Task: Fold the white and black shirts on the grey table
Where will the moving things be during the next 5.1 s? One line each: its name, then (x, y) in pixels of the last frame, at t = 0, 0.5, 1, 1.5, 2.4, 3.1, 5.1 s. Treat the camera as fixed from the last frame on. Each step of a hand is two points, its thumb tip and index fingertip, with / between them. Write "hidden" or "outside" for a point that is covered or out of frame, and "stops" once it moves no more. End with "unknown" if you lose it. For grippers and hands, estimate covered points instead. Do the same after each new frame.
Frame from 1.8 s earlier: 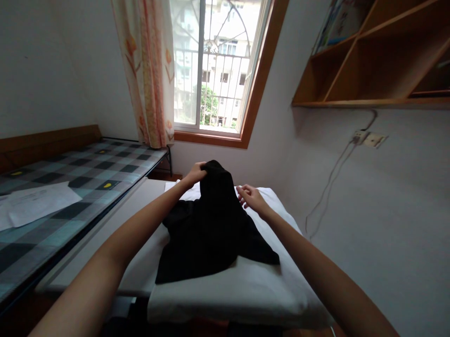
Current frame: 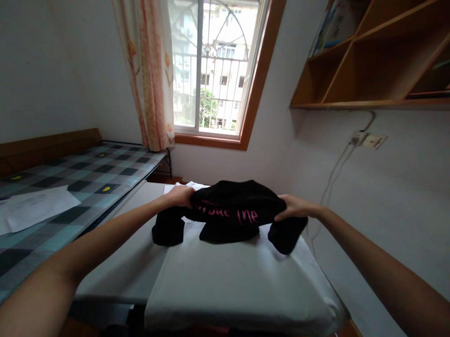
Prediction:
black T-shirt with pink lettering: (232, 208) (237, 166) (229, 214) (230, 256) (232, 240) stops
left hand: (193, 204)/(196, 199) (194, 143)/(198, 136) (192, 130)/(197, 137) (196, 200)/(196, 199) (188, 178)/(189, 177) (199, 187)/(198, 182) (173, 193)/(172, 191)
right hand: (274, 214)/(271, 207) (299, 151)/(302, 148) unknown

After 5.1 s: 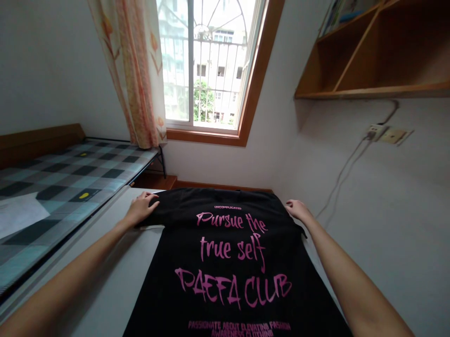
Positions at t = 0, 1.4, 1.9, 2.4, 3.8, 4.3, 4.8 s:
black T-shirt with pink lettering: (229, 257) (229, 275) (227, 272) (232, 281) (211, 276) (204, 274) (204, 270)
white T-shirt: (309, 245) (309, 245) (309, 245) (309, 245) hidden hidden (286, 232)
left hand: (159, 203)/(158, 199) (171, 214)/(175, 209) (171, 214)/(174, 209) (171, 214)/(175, 210) (190, 222)/(187, 209) (184, 220)/(180, 208) (184, 221)/(183, 211)
right hand: (282, 204)/(281, 202) (310, 284)/(326, 299) unknown

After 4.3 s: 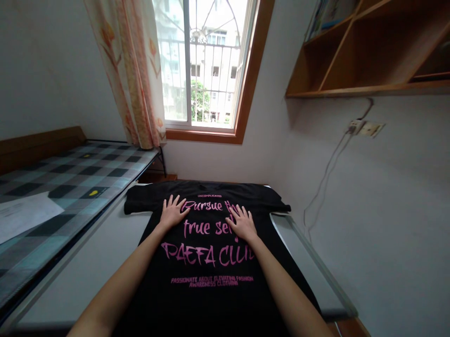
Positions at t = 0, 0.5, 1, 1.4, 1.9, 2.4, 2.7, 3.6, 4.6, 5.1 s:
black T-shirt with pink lettering: (210, 253) (210, 250) (210, 251) (211, 252) (211, 252) (211, 246) (211, 240) (210, 235) (212, 244) (202, 242)
white T-shirt: hidden (279, 214) (278, 214) (278, 214) (278, 214) (275, 210) (272, 205) (270, 200) (275, 208) (268, 228)
right hand: (226, 218)/(230, 208) (224, 205)/(230, 198) (227, 204)/(232, 198) (229, 207)/(233, 201) (229, 207)/(233, 200) (228, 202)/(232, 197) (227, 197)/(231, 192) (227, 194)/(231, 190) (231, 202)/(233, 196) (231, 208)/(235, 201)

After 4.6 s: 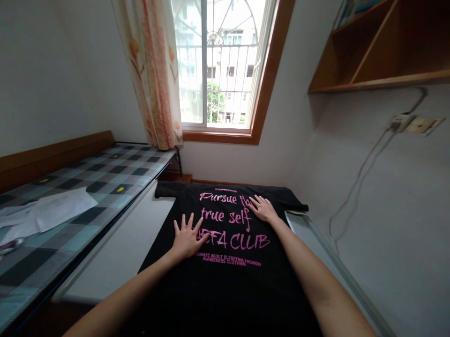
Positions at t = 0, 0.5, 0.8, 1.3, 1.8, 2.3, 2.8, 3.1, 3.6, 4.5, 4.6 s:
black T-shirt with pink lettering: (226, 245) (216, 243) (205, 239) (206, 239) (209, 237) (213, 239) (217, 229) (219, 224) stops
white T-shirt: (295, 213) (287, 234) (268, 283) (273, 268) (239, 301) (219, 306) (214, 284) (213, 266) stops
left hand: (209, 235)/(203, 218) (195, 227)/(196, 211) (182, 219)/(189, 206) (196, 241)/(191, 224) (188, 224)/(194, 210) (188, 221)/(183, 209) unknown
right hand: (247, 205)/(249, 198) (246, 210)/(251, 203) (234, 226)/(243, 216) (252, 210)/(250, 202) (259, 235)/(263, 223) (245, 224)/(245, 212) (245, 219)/(247, 208) (246, 211)/(248, 203) (251, 213)/(251, 206) stops

